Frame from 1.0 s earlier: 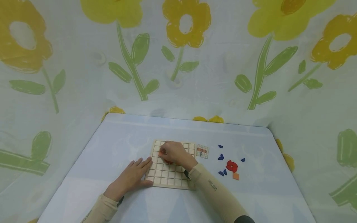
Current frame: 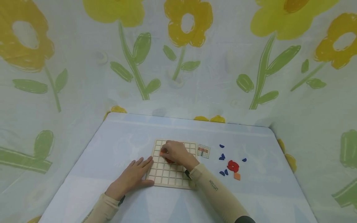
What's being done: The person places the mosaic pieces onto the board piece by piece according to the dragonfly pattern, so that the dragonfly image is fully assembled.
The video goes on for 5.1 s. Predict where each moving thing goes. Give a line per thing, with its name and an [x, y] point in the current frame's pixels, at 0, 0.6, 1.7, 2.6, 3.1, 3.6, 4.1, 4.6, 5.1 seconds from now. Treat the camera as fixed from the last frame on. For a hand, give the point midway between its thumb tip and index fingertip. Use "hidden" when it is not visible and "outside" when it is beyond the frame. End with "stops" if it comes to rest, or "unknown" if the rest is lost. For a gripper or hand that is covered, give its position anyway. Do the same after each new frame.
orange square tile: [237, 177] [237, 177] [237, 177] [237, 177] [237, 177] [237, 177] [229, 172] [209, 163] [193, 157]
right hand: [160, 155] [164, 153] [213, 156] [239, 175] [237, 179] [237, 179] [227, 175] [209, 166] [192, 159]

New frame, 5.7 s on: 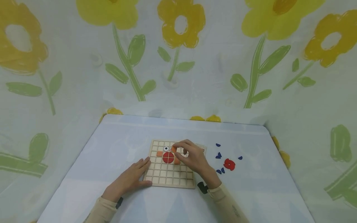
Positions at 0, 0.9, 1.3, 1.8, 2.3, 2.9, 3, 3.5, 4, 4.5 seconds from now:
orange square tile: [173, 150] [160, 150] [158, 158] stops
right hand: [172, 151] [159, 150] [156, 159] [156, 160] [157, 161] [156, 161] [156, 161] [158, 160] [169, 157] [192, 153]

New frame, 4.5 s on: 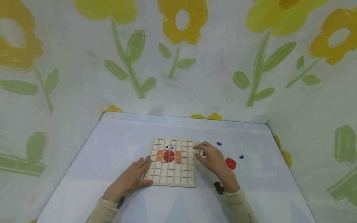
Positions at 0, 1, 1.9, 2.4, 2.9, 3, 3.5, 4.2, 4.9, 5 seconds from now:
red quarter-circle tile: [229, 160] [228, 161] [224, 159] [220, 160] [217, 160] [217, 160] [214, 159] [192, 152] [185, 153] [185, 153]
right hand: [193, 153] [228, 161] [224, 162] [219, 163] [216, 164] [215, 165] [212, 162] [190, 155] [182, 156] [182, 156]

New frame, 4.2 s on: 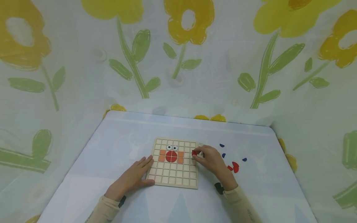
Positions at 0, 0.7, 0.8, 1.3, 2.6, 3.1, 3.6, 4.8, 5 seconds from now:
red quarter-circle tile: [194, 153] [188, 154] stops
right hand: [192, 156] [185, 157] [184, 157] [184, 157] [190, 156] [209, 155] [232, 162] [235, 165] [235, 164]

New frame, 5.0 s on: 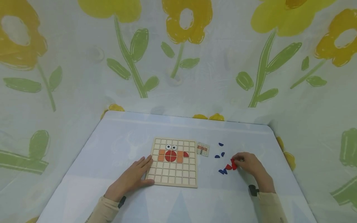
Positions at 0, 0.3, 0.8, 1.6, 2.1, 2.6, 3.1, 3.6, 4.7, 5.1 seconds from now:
red quarter-circle tile: [233, 162] [232, 160] [229, 159] [229, 159] [229, 160] [217, 155] [198, 160] [189, 160] [186, 160] [186, 160]
right hand: [234, 163] [232, 161] [229, 160] [228, 162] [228, 162] [216, 159] [195, 162] [187, 163] [183, 162] [183, 162]

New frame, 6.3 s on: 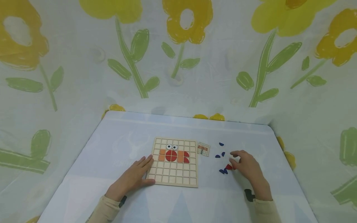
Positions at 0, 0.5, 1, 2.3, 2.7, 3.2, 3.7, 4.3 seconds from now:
red quarter-circle tile: [235, 166] [235, 166] [233, 166] [230, 166] [232, 165] [230, 163] [213, 156] [185, 154]
right hand: [230, 159] [238, 168] [233, 168] [231, 169] [233, 168] [231, 167] [213, 160] [184, 156]

